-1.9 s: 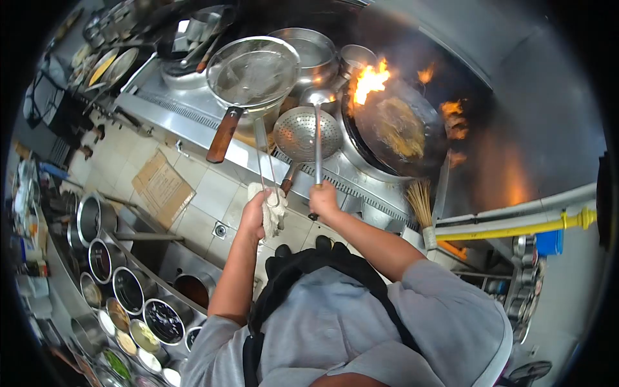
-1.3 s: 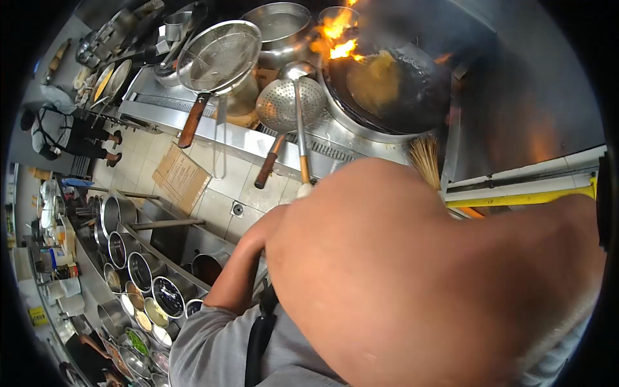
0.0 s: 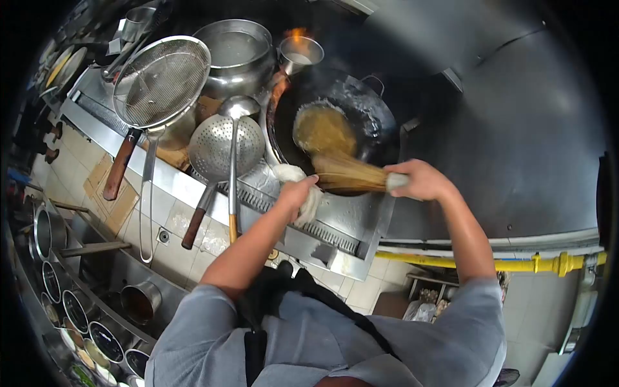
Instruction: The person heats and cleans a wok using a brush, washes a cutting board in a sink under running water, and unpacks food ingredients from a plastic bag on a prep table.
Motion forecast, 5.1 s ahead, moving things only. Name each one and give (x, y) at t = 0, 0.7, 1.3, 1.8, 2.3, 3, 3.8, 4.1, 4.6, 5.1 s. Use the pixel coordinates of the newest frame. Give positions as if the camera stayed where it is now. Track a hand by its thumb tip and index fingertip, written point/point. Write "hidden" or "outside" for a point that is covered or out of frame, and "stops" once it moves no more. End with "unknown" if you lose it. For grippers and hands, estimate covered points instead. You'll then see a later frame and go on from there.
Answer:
large black wok: (335, 131) (335, 133) (335, 134) (328, 145) (333, 152) (344, 150) (359, 148) (374, 165) (336, 142) (337, 135)
white cloth rag: (301, 190) (301, 182) (299, 184) (271, 187) (272, 196) (280, 178) (303, 161) (294, 195) (284, 193) (292, 208)
bamboo wok brush: (358, 175) (328, 115) (356, 127) (395, 187) (413, 149) (418, 164) (410, 193) (403, 204) (382, 231) (370, 235)
left hand: (310, 178)/(311, 185) (309, 180)/(302, 186) (310, 182)/(302, 187) (279, 182)/(275, 184) (281, 196)/(277, 195) (289, 184)/(281, 180) (304, 182)/(303, 164) (291, 221)/(296, 193) (287, 185)/(283, 187) (302, 203)/(297, 204)
right hand: (394, 188)/(387, 167) (343, 137)/(345, 135) (359, 141)/(361, 134) (407, 207)/(406, 194) (418, 168)/(423, 155) (417, 178)/(421, 178) (407, 206)/(410, 198) (392, 224)/(400, 216) (358, 258)/(374, 245) (222, 222)/(215, 222)

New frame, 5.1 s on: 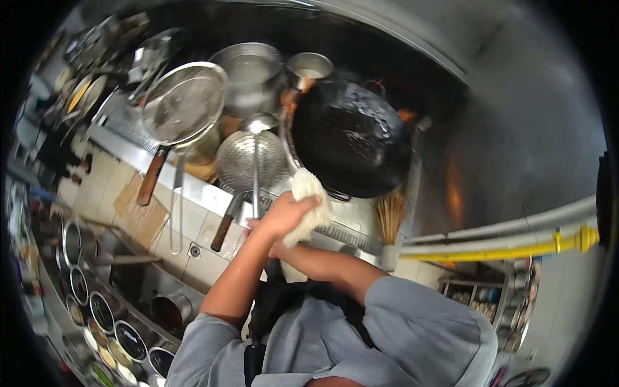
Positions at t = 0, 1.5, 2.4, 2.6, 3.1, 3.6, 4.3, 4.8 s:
long steel ladle: (255, 164) (355, 139) (246, 81) (258, 80) (350, 117) (297, 135) (249, 174) (249, 174)
white cloth rag: (309, 205) (286, 255) (196, 229) (201, 223) (198, 232) (225, 256) (289, 238) (330, 196)
bamboo wok brush: (389, 227) (389, 227) (389, 227) (389, 227) (389, 227) (389, 227) (390, 224) (379, 161)
left hand: (317, 199)/(314, 202) (281, 251)/(291, 248) (205, 240)/(198, 226) (201, 238)/(194, 223) (202, 249)/(193, 235) (231, 265)/(223, 250) (276, 216)/(303, 216) (329, 182)/(343, 187)
right hand: (249, 227)/(242, 228) (404, 172)/(381, 171) (251, 78)/(249, 81) (280, 79)/(268, 88) (395, 153)/(375, 151) (308, 220)/(307, 212) (380, 250)/(396, 242) (408, 191)/(407, 175)

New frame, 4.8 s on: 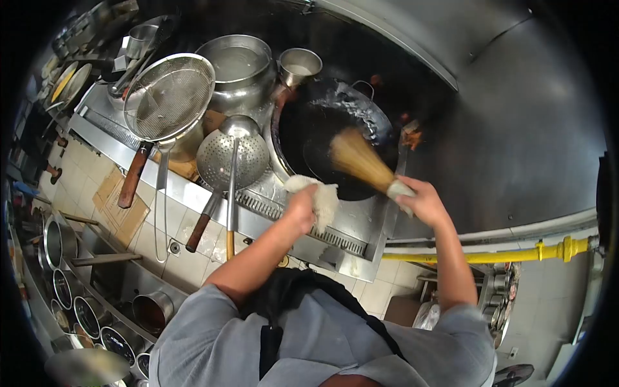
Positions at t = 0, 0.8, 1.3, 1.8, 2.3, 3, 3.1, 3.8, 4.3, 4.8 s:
large black wok: (338, 140) (336, 139) (340, 138) (322, 135) (326, 143) (336, 146) (333, 153) (355, 163) (379, 164) (354, 162)
white cloth rag: (317, 198) (316, 195) (315, 196) (300, 186) (309, 191) (298, 197) (288, 197) (281, 189) (307, 166) (258, 187)
bamboo wok brush: (369, 166) (324, 145) (333, 172) (353, 163) (352, 176) (348, 198) (391, 194) (405, 150) (407, 176) (410, 181)
left hand: (316, 184)/(330, 189) (322, 190)/(316, 196) (322, 191)/(314, 197) (320, 196)/(315, 204) (322, 192)/(316, 198) (305, 191)/(299, 196) (293, 191)/(286, 194) (295, 194)/(278, 188) (319, 185)/(304, 171) (265, 200)/(266, 183)
right hand: (397, 197)/(396, 181) (347, 157)/(345, 146) (354, 180)/(348, 166) (362, 156)/(360, 155) (376, 132)/(376, 134) (382, 213)/(375, 193) (413, 207)/(406, 194) (418, 167)/(420, 171) (417, 189)/(413, 193) (423, 204)/(425, 198)

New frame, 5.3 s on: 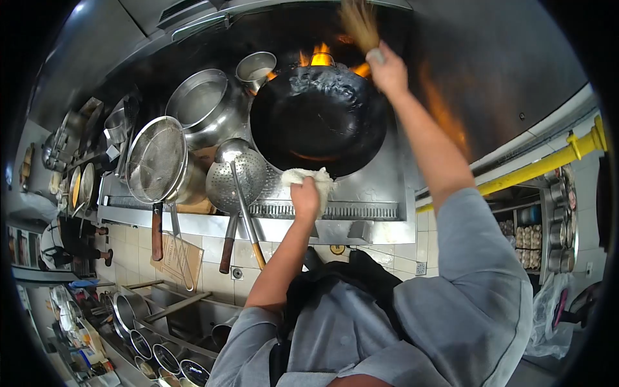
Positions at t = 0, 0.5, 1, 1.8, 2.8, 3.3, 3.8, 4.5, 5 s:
large black wok: (319, 122) (319, 143) (322, 188) (327, 179) stops
white cloth rag: (309, 184) (304, 215) (316, 273) (273, 241) stops
bamboo wok brush: (363, 31) (386, 61) (402, 214) hidden (401, 192) stops
translucent plastic pitcher: outside outside outside outside outside outside outside (499, 285) (490, 264)
white plastic pitcher lid: outside outside outside outside outside hidden hidden (519, 287) (510, 268)
left hand: (309, 177)/(310, 181) (301, 214)/(304, 209) (305, 272)/(303, 268) (319, 319)/(305, 313) outside outside unknown
right hand: (369, 57)/(380, 46) (400, 98)/(404, 88) (399, 237)/(413, 211) (362, 268)/(353, 252) (391, 268)/(386, 264) (387, 366)/(378, 358) unknown

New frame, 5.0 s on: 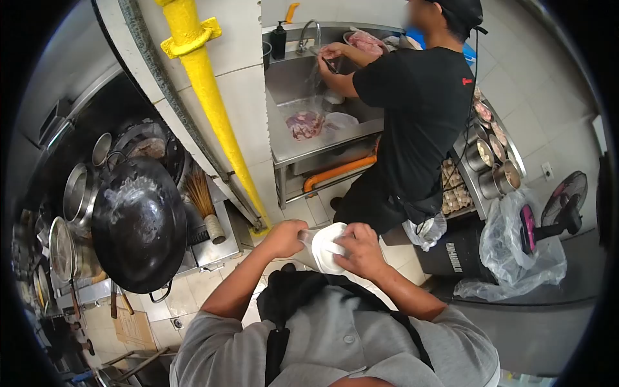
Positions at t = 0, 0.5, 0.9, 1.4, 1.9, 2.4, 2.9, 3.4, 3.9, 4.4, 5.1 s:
translucent plastic pitcher: (317, 248) (348, 266) (386, 311) hidden hidden hidden hidden hidden hidden hidden hidden
white plastic pitcher lid: (331, 248) (369, 276) (390, 310) (394, 327) (398, 342) hidden hidden hidden hidden hidden hidden
metal tongs: hidden hidden hidden hidden (364, 258) (372, 263) (279, 314) (208, 341) (100, 358) (100, 372) outside
left hand: (298, 243)/(303, 234) (337, 254)/(343, 233) (298, 270)/(293, 249) (330, 226)/(328, 227) (354, 260)/(342, 246) (374, 275)/(372, 274) (355, 301)/(353, 298) (209, 349)/(207, 345) (106, 358)/(105, 357) (99, 376)/(99, 376) (93, 384)/outside
right hand: (340, 258)/(340, 239) (369, 279)/(377, 246) (383, 314)/(397, 297) (390, 336)/(401, 329) (387, 345)/(401, 338) (368, 276)/(363, 266) (354, 305)/(350, 302) (361, 296)/(357, 287) (191, 297)/(191, 288) (157, 296)/(159, 287) (174, 299)/(175, 287)

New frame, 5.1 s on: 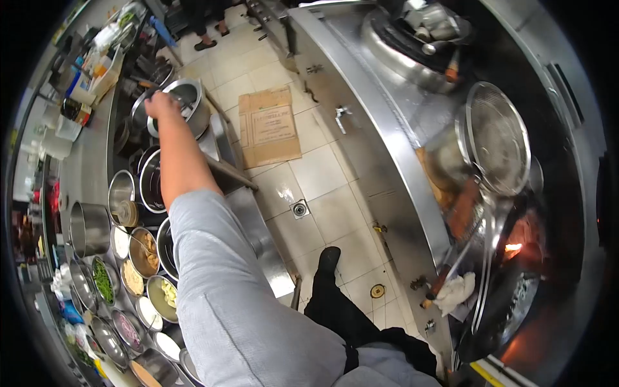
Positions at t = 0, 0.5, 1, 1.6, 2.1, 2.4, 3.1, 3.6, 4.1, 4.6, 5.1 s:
translucent plastic pitcher: hidden outside outside outside (518, 364) (522, 336) (518, 354) (525, 346) (525, 345) (526, 350) (523, 352)
white plastic pitcher lid: hidden outside outside outside (521, 385) (539, 355) (527, 348) (529, 351) (525, 351) (526, 350) (522, 355)
right hand: (427, 339)/(435, 333) outside outside outside (516, 385)/(519, 380) (537, 353)/(539, 346) (525, 347)/(529, 343) (526, 350)/(527, 347) (534, 343)/(534, 341) (526, 353)/(526, 353) (525, 352)/(524, 352)

